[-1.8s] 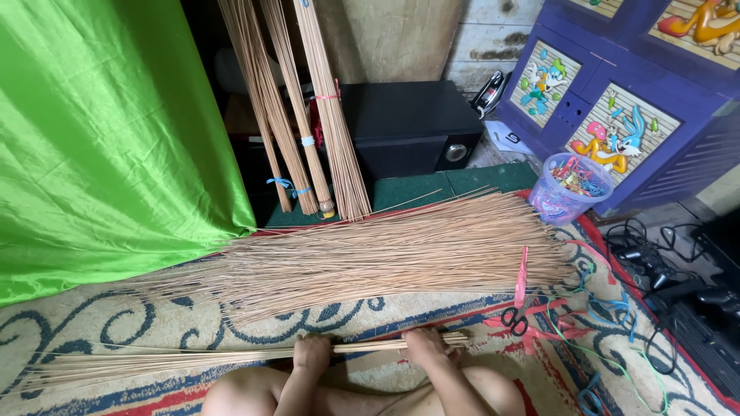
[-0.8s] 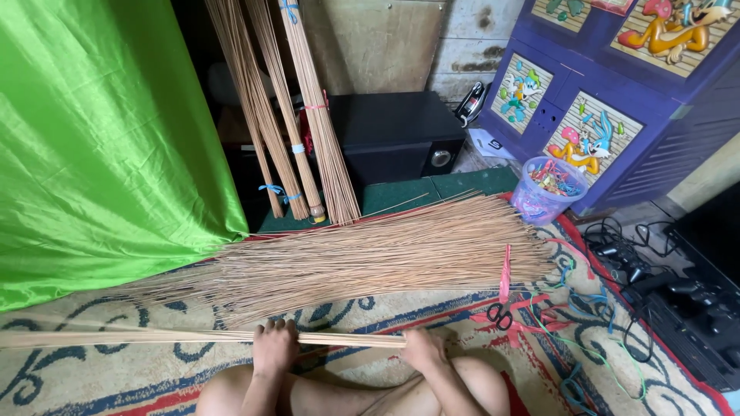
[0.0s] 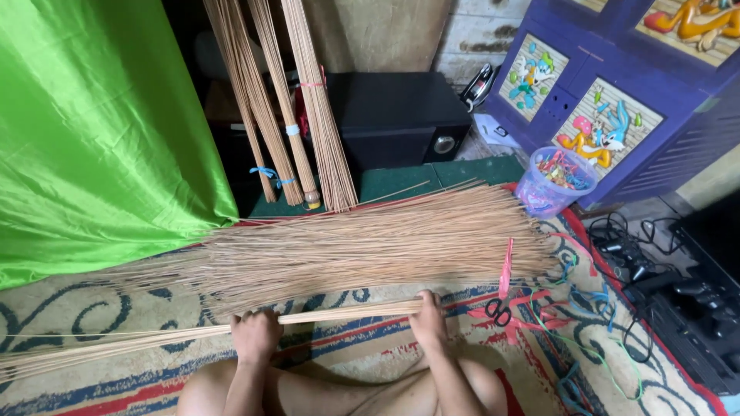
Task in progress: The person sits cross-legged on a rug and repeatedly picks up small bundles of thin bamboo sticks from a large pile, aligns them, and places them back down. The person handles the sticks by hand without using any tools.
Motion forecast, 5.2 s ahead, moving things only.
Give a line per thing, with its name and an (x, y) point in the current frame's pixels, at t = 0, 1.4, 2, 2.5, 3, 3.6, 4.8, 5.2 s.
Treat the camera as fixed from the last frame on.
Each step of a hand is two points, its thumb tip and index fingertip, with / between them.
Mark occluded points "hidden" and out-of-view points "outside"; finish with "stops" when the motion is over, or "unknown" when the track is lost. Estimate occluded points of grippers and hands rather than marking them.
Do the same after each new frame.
small bundle of thin bamboo sticks: (220, 330) (218, 333) (221, 318) (214, 318) (216, 321) (218, 346) (222, 315) (237, 296)
left hand: (275, 315)/(271, 328) (275, 314)/(281, 321) (269, 313)/(273, 321) (263, 316)/(265, 321) (265, 315)/(269, 323) (278, 339)/(276, 341) (296, 325)/(278, 311) (302, 337)/(290, 289)
right hand: (413, 316)/(416, 298) (436, 284)/(410, 290) (402, 319)/(403, 338) (386, 310)/(384, 320) (392, 339)/(396, 335) (395, 331)/(399, 315) (401, 316)/(404, 301) (418, 310)/(407, 301)

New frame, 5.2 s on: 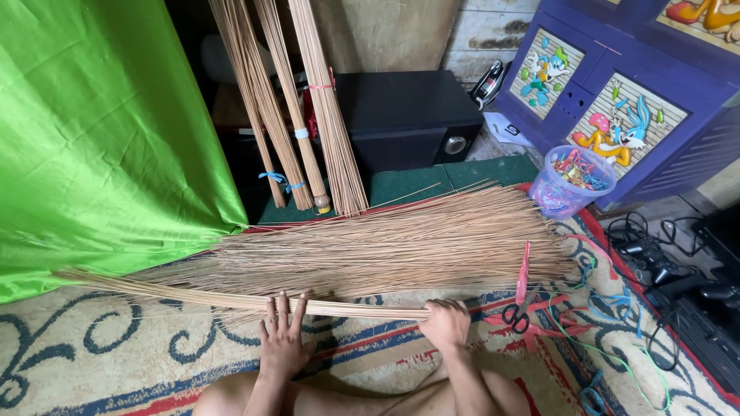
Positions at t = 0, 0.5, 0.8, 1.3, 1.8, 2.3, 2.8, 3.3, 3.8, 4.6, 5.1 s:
small bundle of thin bamboo sticks: (249, 303) (240, 324) (233, 342) (239, 342) (250, 336) (243, 334) (239, 339) (240, 342) (241, 340) (232, 347) (235, 351)
left hand: (314, 345)/(301, 296) (295, 328)/(293, 310) (300, 339)/(300, 328) (330, 366)/(332, 326) (336, 379)/(329, 329) (338, 376)/(330, 325) (335, 378)/(328, 324) (331, 320)/(320, 303) (313, 309)/(316, 301) (284, 342)/(275, 346) (292, 337)/(283, 342)
right hand: (433, 315)/(421, 306) (414, 327)/(414, 319) (399, 340)/(399, 320) (398, 365)/(392, 328) (393, 368)/(392, 330) (386, 376)/(391, 329) (387, 382)/(397, 340) (387, 346)/(390, 321) (382, 340)/(385, 323) (395, 324)/(390, 325) (454, 323)/(453, 322)

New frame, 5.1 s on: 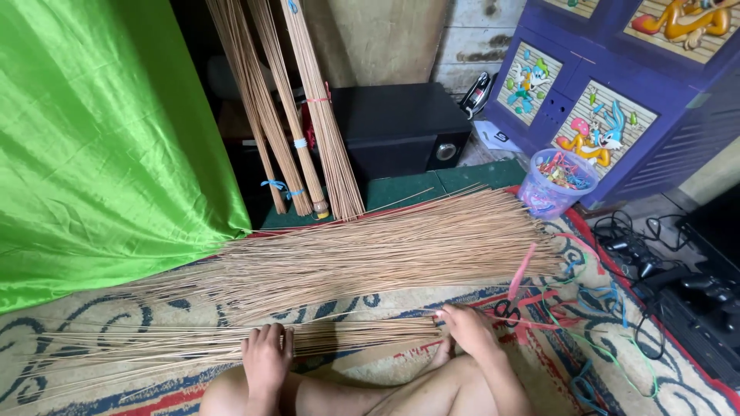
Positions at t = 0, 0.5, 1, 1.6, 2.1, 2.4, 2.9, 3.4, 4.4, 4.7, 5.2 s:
single thin bamboo stick: (376, 311) (363, 321) (368, 318) (391, 292) hidden hidden hidden hidden (477, 329) stops
left hand: (291, 330)/(282, 335) (309, 326)/(297, 331) (289, 323)/(284, 329) (297, 325)/(295, 334) (308, 334)/(306, 338) (308, 331)/(305, 336) (304, 326)/(297, 331) (304, 327)/(306, 330) (302, 329)/(298, 336) (301, 329)/(297, 335) (295, 328)/(291, 335)
right hand: (442, 313)/(442, 313) (410, 325)/(422, 336) (412, 318)/(417, 326) (428, 307)/(432, 320) (405, 329)/(414, 341) (405, 326)/(417, 339) (409, 324)/(418, 335) (404, 329)/(413, 339) (405, 331)/(416, 342) (407, 331)/(413, 335) (408, 331)/(413, 336)

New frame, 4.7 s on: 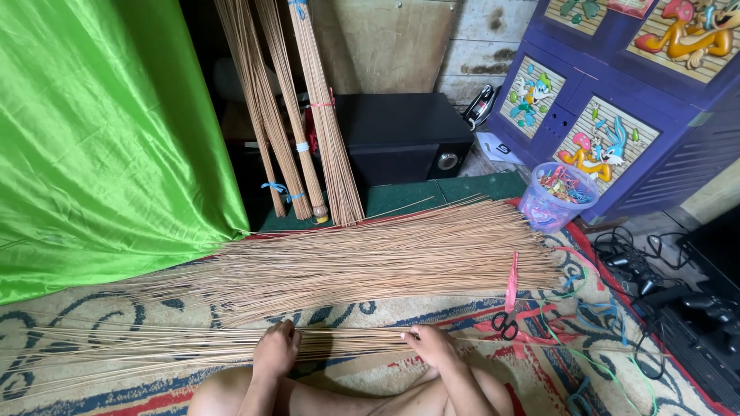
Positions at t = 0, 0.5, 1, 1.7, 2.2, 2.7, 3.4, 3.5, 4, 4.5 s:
single thin bamboo stick: (474, 339) (474, 340) (479, 338) (489, 343) hidden hidden hidden hidden hidden (359, 323)
left hand: (296, 332)/(291, 339) (290, 331)/(286, 338) (296, 335)/(287, 340) (302, 337)/(285, 337) (305, 338)/(290, 343) (301, 336)/(284, 340) (312, 344)/(301, 345) (309, 341)/(294, 347) (296, 331)/(284, 340) (289, 330)/(280, 339)

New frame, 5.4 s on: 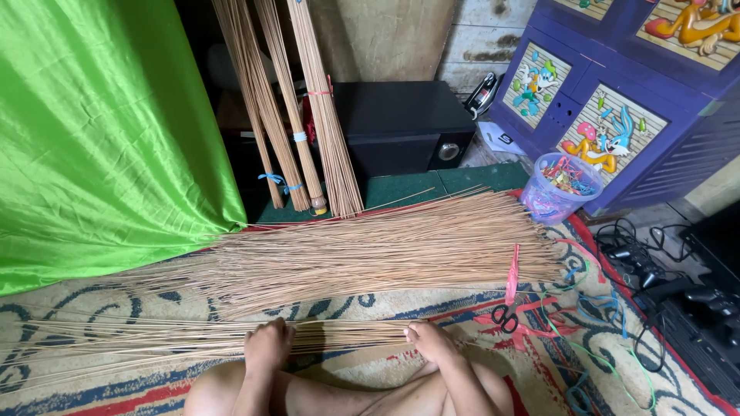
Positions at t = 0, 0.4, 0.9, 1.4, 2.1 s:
single thin bamboo stick: hidden hidden (377, 337) (381, 340) (368, 323)
left hand: (290, 327)/(283, 333) (296, 327)/(282, 334) (310, 340)/(295, 341) (314, 346)/(298, 349) (299, 333)/(288, 336)
right hand: (409, 331)/(406, 340) (407, 330)/(406, 341) (410, 337)/(408, 345) (405, 346)/(402, 343) (413, 331)/(413, 341)

